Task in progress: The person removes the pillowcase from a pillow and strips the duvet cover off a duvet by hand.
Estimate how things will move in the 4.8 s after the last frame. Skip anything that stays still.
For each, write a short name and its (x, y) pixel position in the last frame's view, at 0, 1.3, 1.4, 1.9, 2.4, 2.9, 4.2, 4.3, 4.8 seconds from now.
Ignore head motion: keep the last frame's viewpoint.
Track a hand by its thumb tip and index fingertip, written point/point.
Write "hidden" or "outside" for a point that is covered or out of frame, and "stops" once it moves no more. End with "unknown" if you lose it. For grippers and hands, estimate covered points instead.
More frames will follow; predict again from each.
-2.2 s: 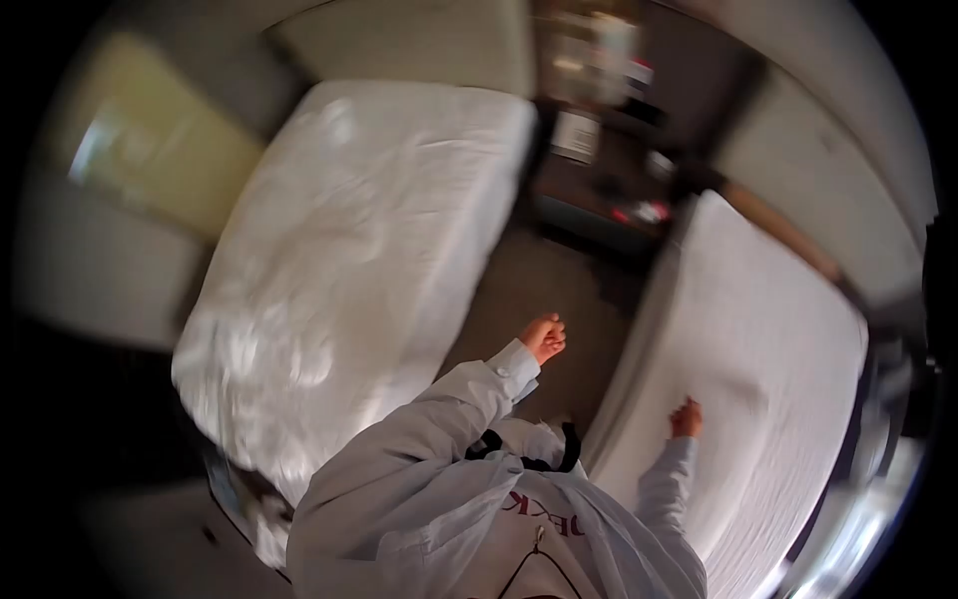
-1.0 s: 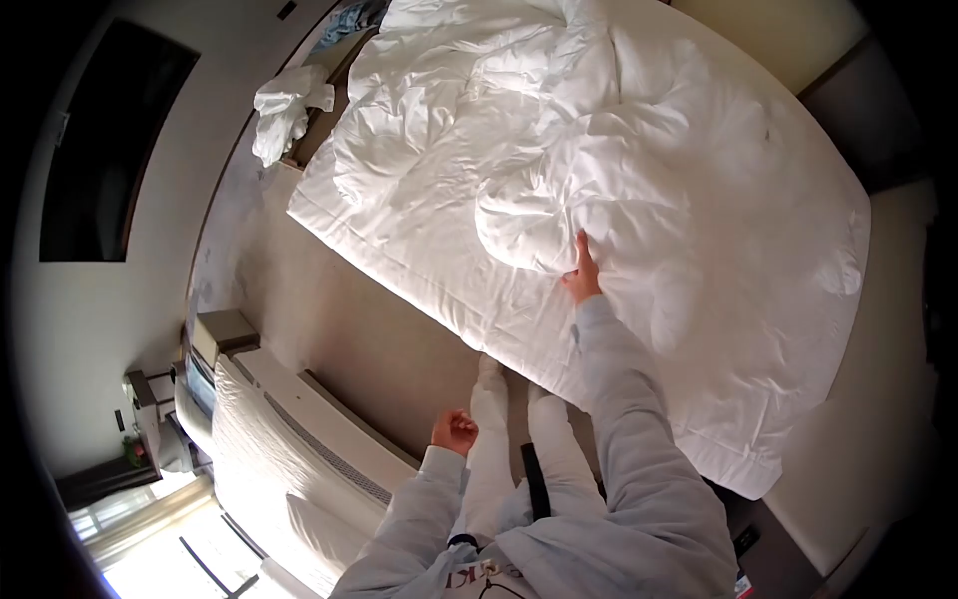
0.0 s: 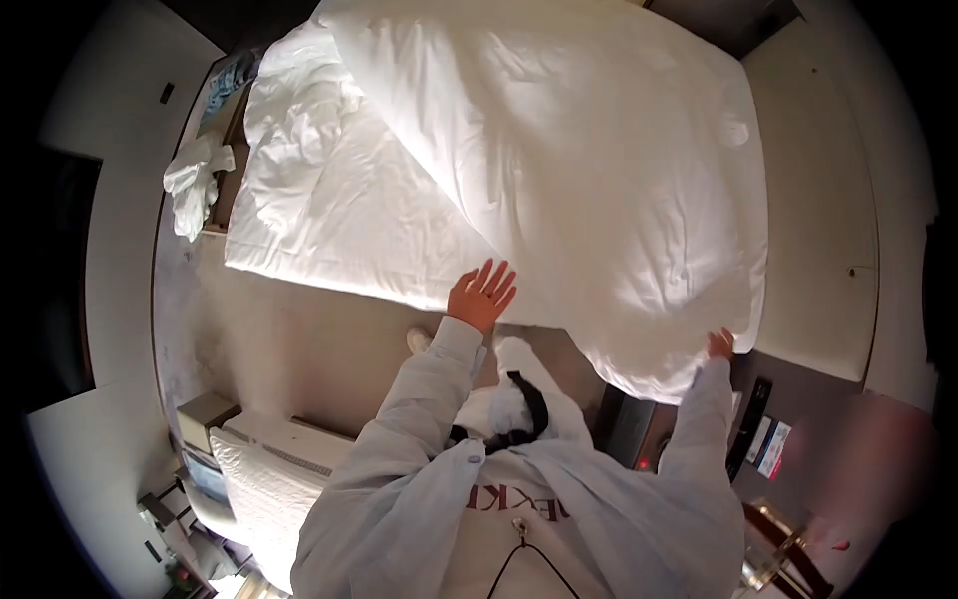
white duvet cover: (554, 172) (407, 104) (407, 104) (407, 104) (407, 104) (407, 104) outside (330, 1) (319, 46)
left hand: (476, 272)/(491, 260) (166, 317)/(168, 329) (155, 306)/(156, 318) (112, 267)/(113, 273) (123, 173)/(129, 165) (202, 57)/(211, 57) outside (180, 9)/(183, 5) (246, 68)/(252, 72)
right hand: (710, 333)/(719, 329) (216, 232)/(219, 230) (193, 227)/(195, 226) (181, 213)/(184, 211) (211, 117)/(214, 115) (243, 72)/(251, 70) (267, 5)/(273, 10) (260, 14)/(267, 19) (234, 117)/(236, 134)

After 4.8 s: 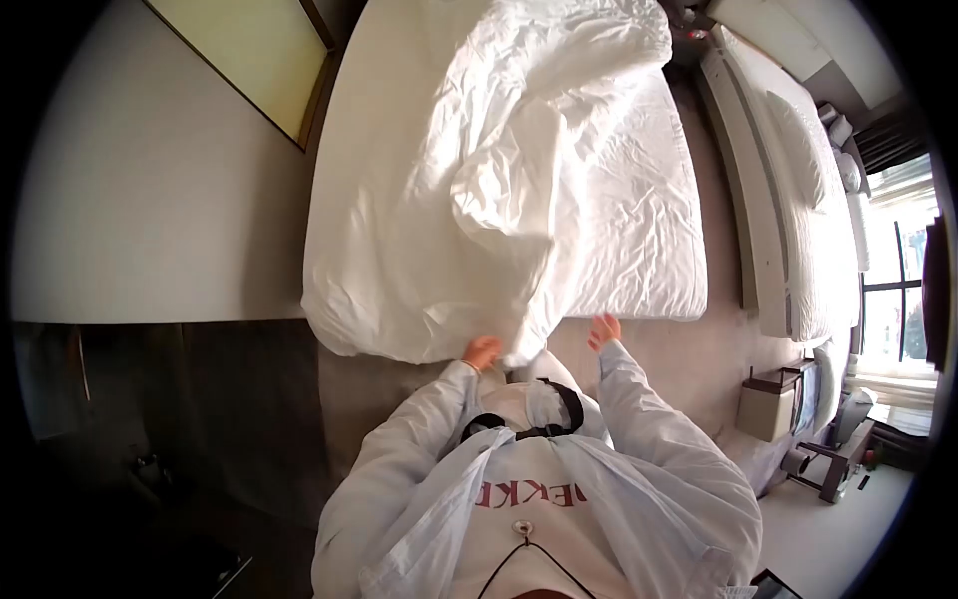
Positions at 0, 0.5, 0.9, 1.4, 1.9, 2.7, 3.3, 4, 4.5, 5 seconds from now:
white duvet cover: (509, 180) (505, 197) (513, 185) (587, 204) (535, 199) (427, 204) (496, 180) (481, 220) (463, 215) (462, 197)
left hand: (499, 344)/(499, 341) (430, 383)/(429, 379) (430, 296)/(415, 296) (710, 368)/(712, 362) (389, 337)/(390, 332) (353, 317)/(359, 314) (489, 372)/(512, 363) (439, 333)/(444, 313) (305, 236)/(304, 223) (350, 295)/(349, 289)
right hand: (591, 315)/(604, 312) (456, 294)/(462, 270) (564, 348)/(545, 332) (715, 330)/(694, 319) (638, 325)/(628, 327) (377, 322)/(380, 301) (597, 162)/(607, 134) (488, 315)/(473, 288) (451, 312)/(433, 300) (563, 299)/(559, 278)

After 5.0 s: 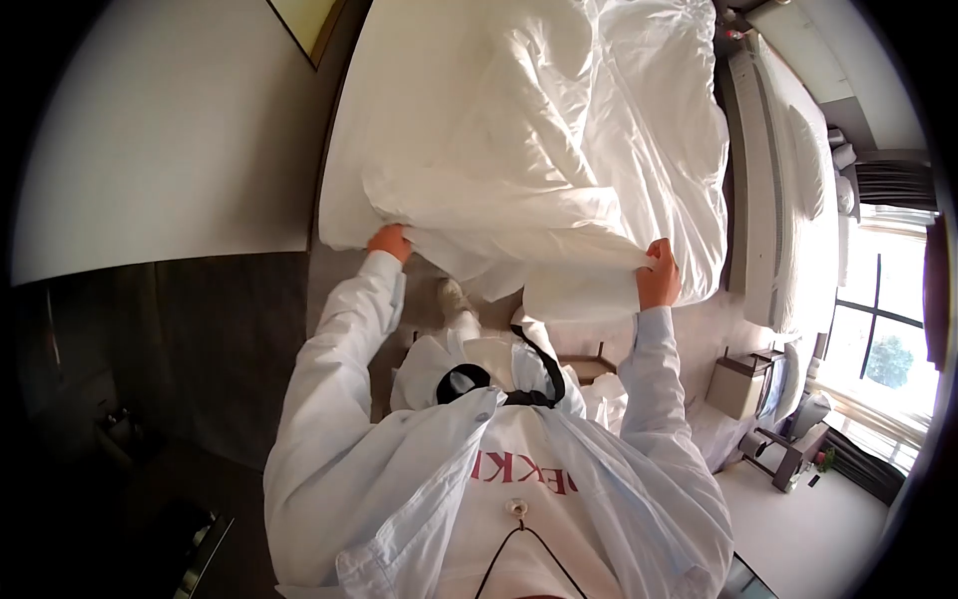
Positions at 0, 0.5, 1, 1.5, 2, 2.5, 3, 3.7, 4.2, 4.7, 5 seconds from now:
white duvet cover: (569, 157) (527, 159) (529, 161) (593, 134) (584, 154) (570, 129) (583, 116) (613, 165) (668, 185) (702, 214) (727, 228)
white quilted duvet insert: hidden hidden hidden (507, 282) (496, 287) (477, 276) (434, 287) (490, 273) stops
left hand: (405, 236)/(401, 229) (436, 254)/(439, 255) (412, 233)/(413, 222) (330, 93)/(327, 91) (461, 275)/(464, 275) (436, 317)/(412, 281) (305, 380)/(286, 375) (397, 334)/(391, 319) (617, 274)/(641, 266) (721, 230)/(719, 221) (758, 248)/(755, 245)
right hand: (650, 270)/(649, 252) (466, 254)/(460, 246) (459, 239)/(448, 226) (577, 323)/(600, 311) (496, 315)/(484, 306) (424, 156)/(414, 139) outside (588, 290)/(582, 276) (676, 363)/(673, 352) (707, 311)/(678, 299) (724, 316)/(712, 305)

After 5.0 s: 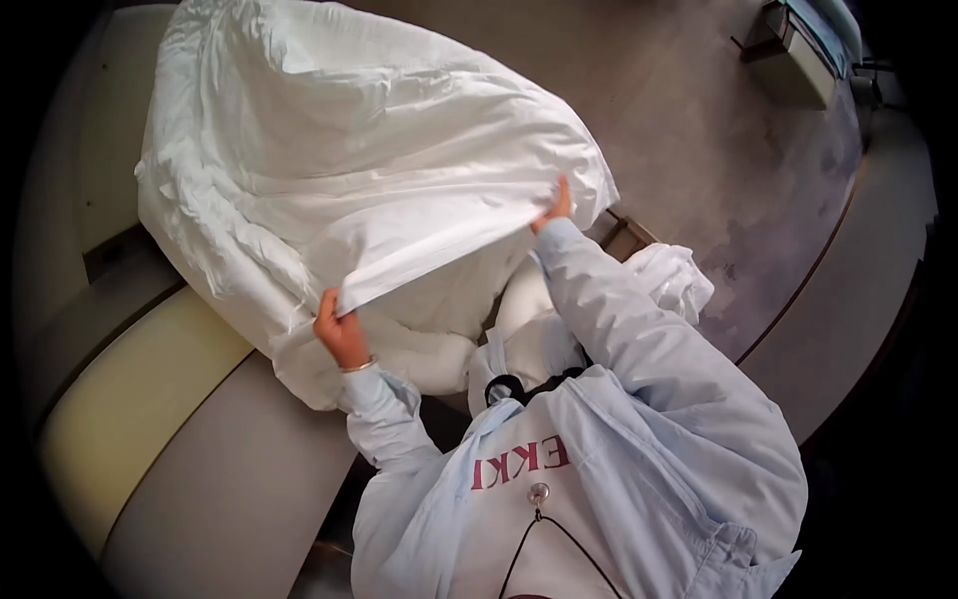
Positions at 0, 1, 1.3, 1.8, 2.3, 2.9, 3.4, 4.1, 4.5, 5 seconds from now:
white duvet cover: (397, 172) (404, 205) (392, 211) (351, 217) (318, 283) (275, 195) (318, 195) (363, 102) (373, 74) (340, 58)
white quilted duvet insert: (404, 344) (431, 352) (444, 332) (440, 334) (438, 352) (438, 352) (438, 352) hidden hidden hidden
left hand: (345, 295)/(346, 291) (497, 247)/(494, 240) (468, 271)/(463, 262) (404, 462)/(404, 473) (411, 375)/(382, 370) (413, 307)/(399, 306) (677, 349)/(657, 353) (554, 183)/(525, 198) (485, 69)/(475, 91) outside/(440, 16)
right hand: (564, 178)/(543, 178) (558, 195)/(555, 205) (536, 220)/(553, 209) (473, 162)/(460, 144) (404, 277)/(378, 269) (457, 212)/(427, 221) (294, 61)/(291, 75) outside (306, 12)/(290, 16) outside

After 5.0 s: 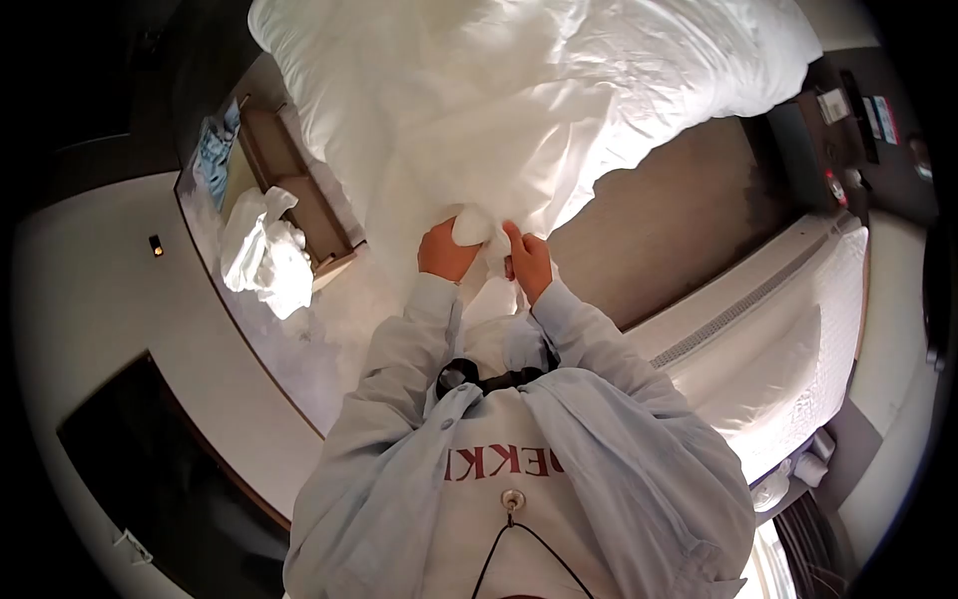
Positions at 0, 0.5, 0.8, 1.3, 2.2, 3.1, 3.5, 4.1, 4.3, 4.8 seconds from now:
white duvet cover: (509, 112) (533, 107) (522, 71) (507, 50) (504, 56) (497, 57) (512, 59) (517, 49) stops
left hand: (482, 232)/(471, 223) (384, 360)/(387, 326) (238, 253)/(229, 244) (459, 90)/(466, 48) (473, 134)/(466, 118) (338, 180)/(348, 161) (388, 107)/(398, 73) (561, 68)/(564, 50) (565, 31)/(564, 18) (421, 386)/(427, 411)
right hand: (507, 225)/(504, 251) (746, 179)/(728, 194) (824, 81)/(809, 86) outside (493, 131)/(490, 164) (729, 55)/(715, 56) outside (654, 38)/(641, 37) (640, 23)/(626, 22) (398, 247)/(391, 250)

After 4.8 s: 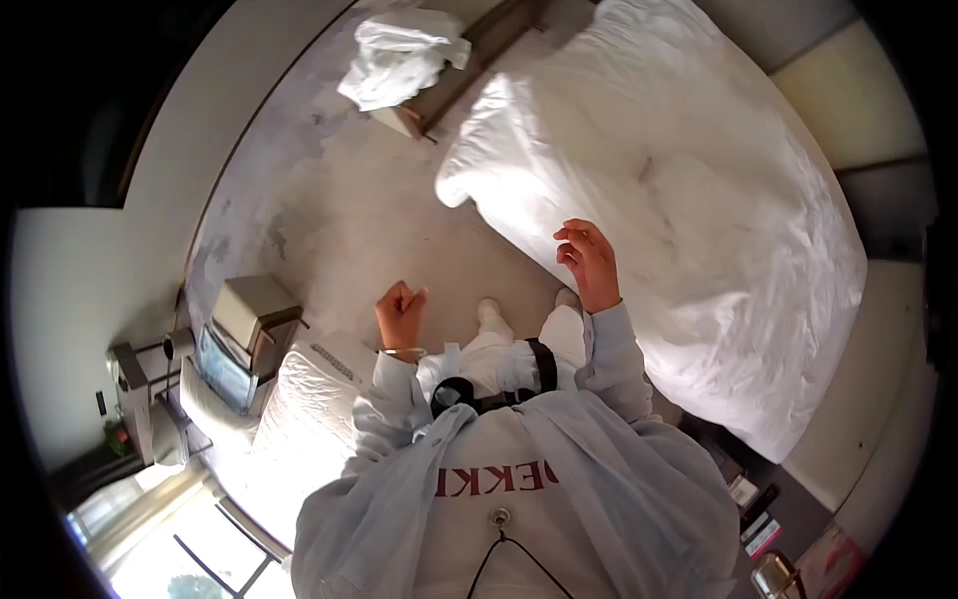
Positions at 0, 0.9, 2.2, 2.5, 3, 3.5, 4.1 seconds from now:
white duvet cover: (674, 225) (674, 225) (674, 225) (674, 225) (701, 38) outside outside
left hand: (421, 292)/(403, 310) (259, 99)/(252, 105) outside outside outside outside outside
right hand: (576, 237)/(567, 230) outside outside (653, 3)/(660, 7) outside outside (819, 85)/(819, 91)

